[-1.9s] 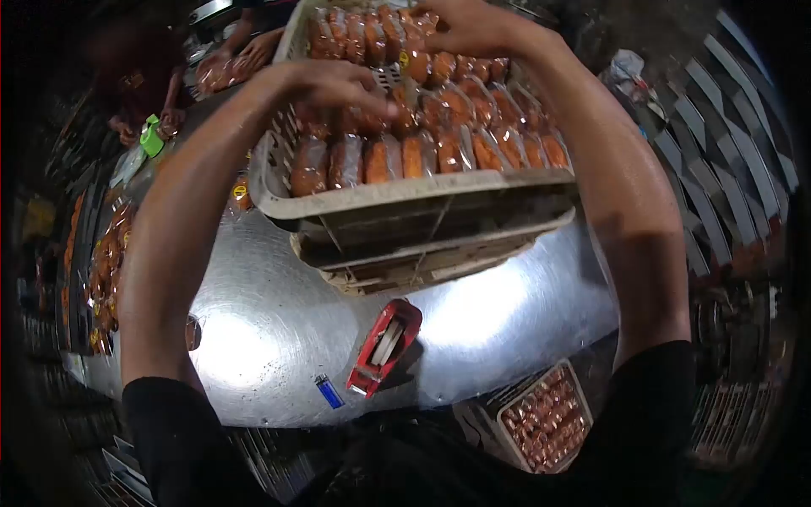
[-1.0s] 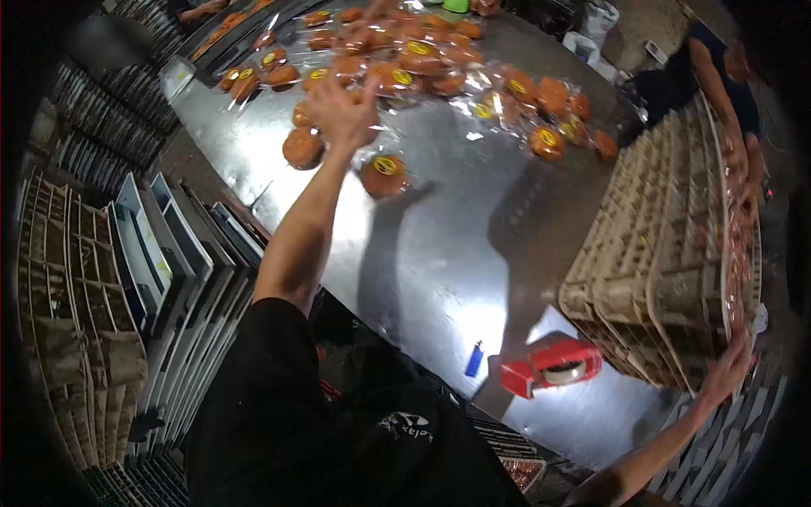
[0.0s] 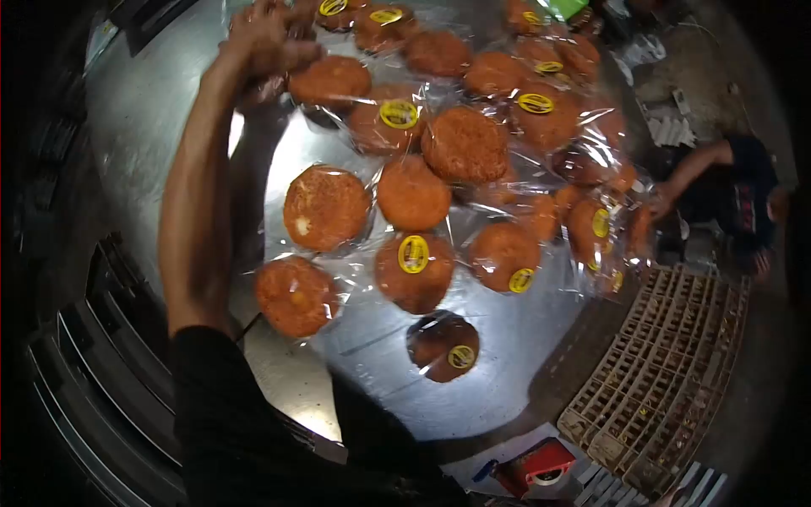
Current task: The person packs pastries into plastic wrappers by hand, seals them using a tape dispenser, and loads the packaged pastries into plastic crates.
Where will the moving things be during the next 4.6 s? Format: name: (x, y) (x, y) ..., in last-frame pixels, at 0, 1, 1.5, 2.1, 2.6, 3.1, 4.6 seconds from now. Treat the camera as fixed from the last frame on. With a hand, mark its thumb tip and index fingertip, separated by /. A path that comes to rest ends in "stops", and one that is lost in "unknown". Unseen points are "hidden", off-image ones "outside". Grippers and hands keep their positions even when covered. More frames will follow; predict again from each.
wooden-handled dough scraper: hidden (421, 158) (421, 158) (140, 98) hidden hidden hidden
round pastry in clear wrapper: (387, 120) (387, 120) (387, 120) (387, 120) (443, 180) (555, 450) outside
left hand: (313, 44)/(300, 13) (480, 288)/(444, 254) (407, 259)/(393, 196) (181, 133)/(175, 98) (398, 169)/(379, 168) (552, 492)/(554, 456) outside
right hand: (680, 480)/(679, 473) (677, 483)/(673, 471) (675, 488)/(676, 472) (671, 488)/(672, 473) (682, 494)/(682, 494) (563, 501)/(579, 476) outside

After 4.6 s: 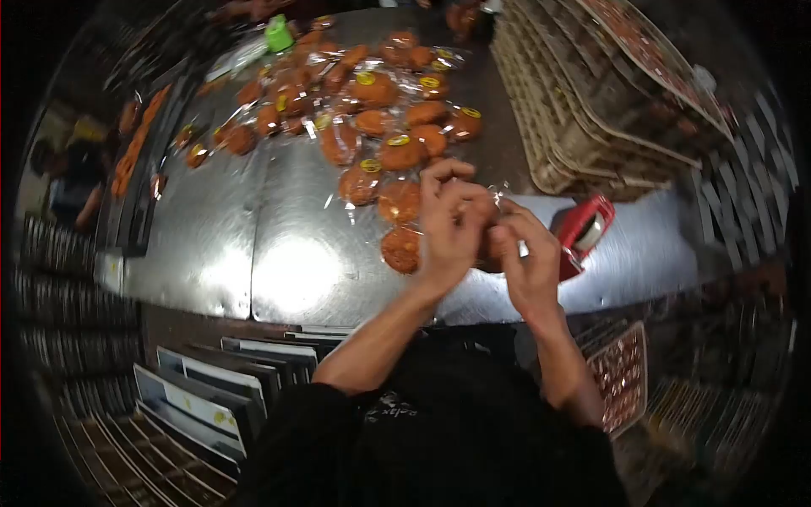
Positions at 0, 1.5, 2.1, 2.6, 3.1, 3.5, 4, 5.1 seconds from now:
round pastry in clear wrapper: (492, 241) (487, 288) (491, 270) (510, 294) (503, 273) (465, 293) (501, 270) (593, 207)
round pastry in clear wrapper: (497, 217) (497, 217) (497, 217) (497, 217) (497, 217) (497, 217) (497, 217) (528, 217)
left hand: (483, 196)/(480, 193) (514, 247)/(499, 235) (515, 225)/(501, 219) (510, 243)/(495, 237) (486, 213)/(464, 210) (488, 241)/(474, 231) (515, 231)/(500, 228) (541, 198)/(532, 202)
right hand: (497, 230)/(497, 218) (556, 260)/(586, 259) (595, 278)/(594, 284) (522, 260)/(524, 239) (524, 221)/(528, 206) (589, 250)/(608, 239) (563, 270)/(574, 280) (629, 219)/(644, 183)

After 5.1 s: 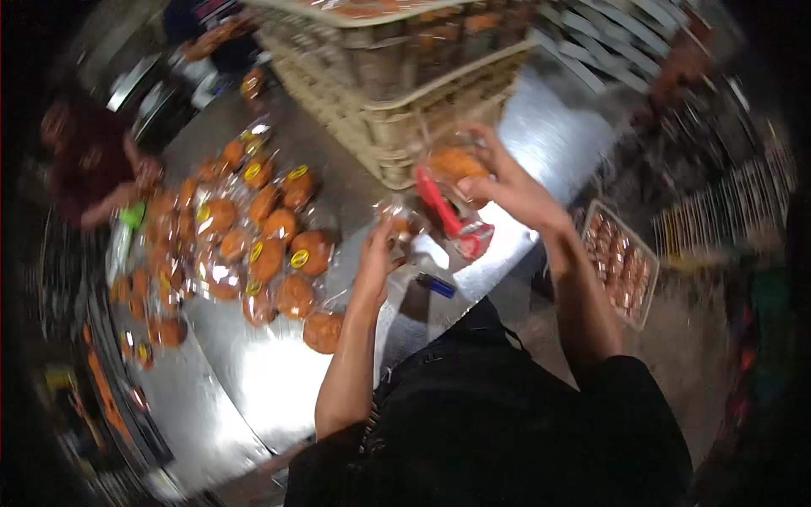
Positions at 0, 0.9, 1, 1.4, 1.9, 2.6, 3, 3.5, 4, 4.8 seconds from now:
beige crate of packaged pastries: (387, 44) (387, 44) (387, 44) (387, 44) (406, 12) (460, 9) (491, 6) (656, 92) (674, 259) (612, 263)
round pastry in clear wrapper: (456, 165) (370, 215) stops
round pastry in clear wrapper: (399, 228) (367, 291) stops
left hand: (380, 221)/(385, 221) (395, 290)/(358, 274) (422, 294)/(380, 274) (442, 350)/(447, 354) (411, 265)/(399, 262) (368, 6)/(347, 30) outside (670, 71)/(626, 25) (670, 248)/(658, 233) (593, 245)/(583, 244)
right hand: (462, 184)/(460, 127) (557, 160)/(549, 160) (559, 130)/(541, 129) (506, 67)/(478, 79) (500, 45)/(490, 60) (595, 10)/(588, 15) (604, 8)/(600, 11) (706, 208)/(701, 194) (708, 317)/(704, 320) (653, 309)/(653, 312)

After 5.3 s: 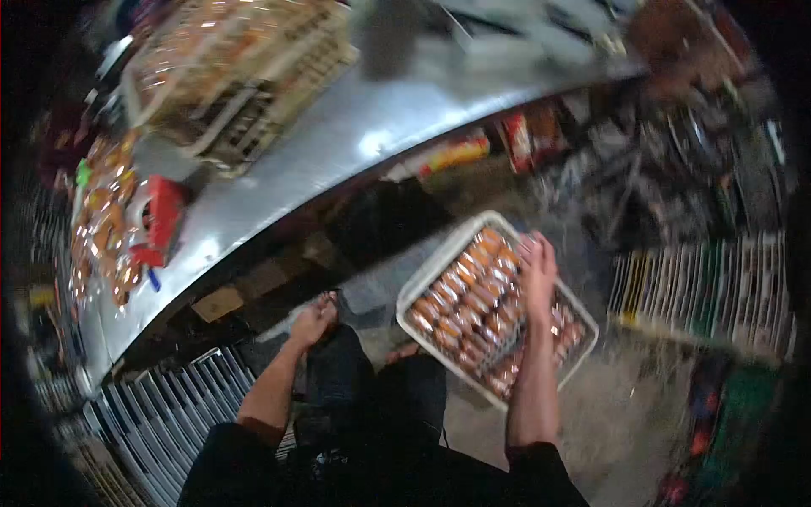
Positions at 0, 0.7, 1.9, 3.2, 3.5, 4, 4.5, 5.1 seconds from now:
stacked pair of beige crates of pastries: (234, 76) (230, 56) (550, 327) (511, 339) stops
empty beige crate: hidden hidden hidden hidden hidden outside outside (85, 94)
left hand: (334, 312)/(322, 305) (91, 212)/(108, 210) (443, 218)/(451, 236) (332, 289)/(344, 292) (291, 331)/(311, 321) (269, 400)/(295, 385) (235, 397)/(258, 381) (90, 291)/(101, 287)
right hand: (536, 244)/(536, 233) (315, 37)/(300, 52) (583, 478)/(577, 473) (469, 406)/(475, 402) (363, 379)/(373, 371) (266, 496)/outside unknown

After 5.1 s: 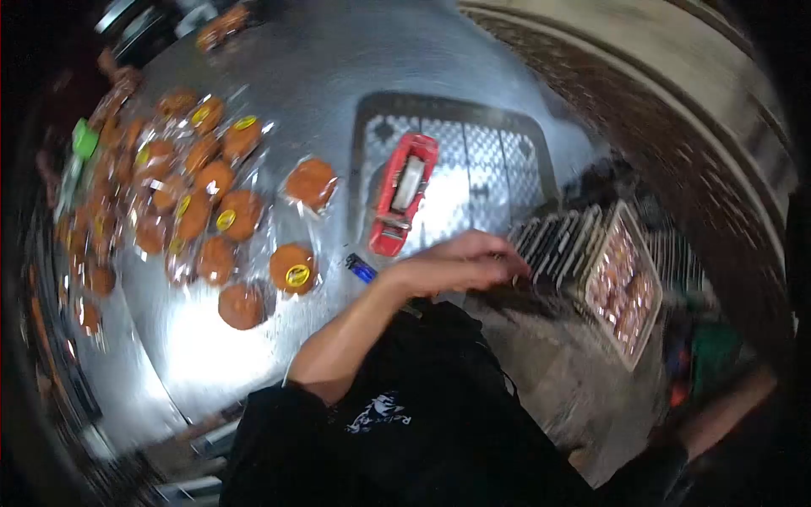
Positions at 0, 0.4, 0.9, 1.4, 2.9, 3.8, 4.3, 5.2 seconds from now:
empty beige crate: (659, 114) (455, 29) (404, 40) (364, 65) stops
red tape dispenser: (404, 193) (404, 193) (404, 193) (404, 193) (404, 193) (404, 193) (400, 188) (373, 176)
round pastry in clear wrapper: (293, 269) (293, 269) (290, 267) (328, 225) (291, 273) (316, 286) (348, 234) (342, 256)
left hand: (507, 281)/(517, 270) (304, 275)/(265, 281) (318, 277)/(266, 271) (243, 236)/(273, 217) (263, 259)/(264, 255) (316, 270)/(304, 272) (333, 199)/(317, 159) (314, 228)/(288, 202)
right hand: (774, 247)/(777, 229) (482, 8)/(495, 11) (395, 103)/(409, 91) (333, 253)/(346, 187) (289, 264)/(272, 229) (321, 265)/(329, 259) (397, 241)/(420, 216) (412, 204)/(418, 209)

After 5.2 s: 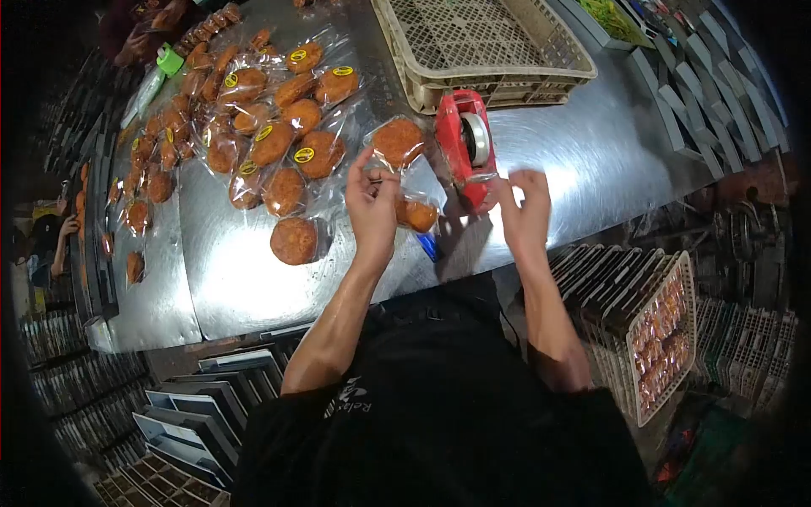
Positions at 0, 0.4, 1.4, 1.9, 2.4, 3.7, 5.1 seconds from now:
round pastry in clear wrapper: (398, 142) (398, 142) (398, 142) (383, 144) (438, 162) stops
round pastry in clear wrapper: (416, 213) (414, 212) (470, 259) (280, 239) (415, 161) stops
round pastry in clear wrapper: (271, 142) (271, 142) (271, 142) (271, 142) (271, 142) (344, 152) (396, 244)
left hand: (394, 180)/(374, 149) (389, 184)/(368, 157) (452, 225)/(440, 211) (292, 247)/(278, 227) (423, 186)/(418, 155) (301, 125)/(347, 125) (376, 214)/(379, 204)
right hand: (495, 183)/(499, 191) (443, 207)/(443, 209) (469, 234)/(462, 239) (368, 147)/(368, 121) (425, 261)/(437, 233) (505, 307)/(501, 295) (440, 186)/(438, 182)

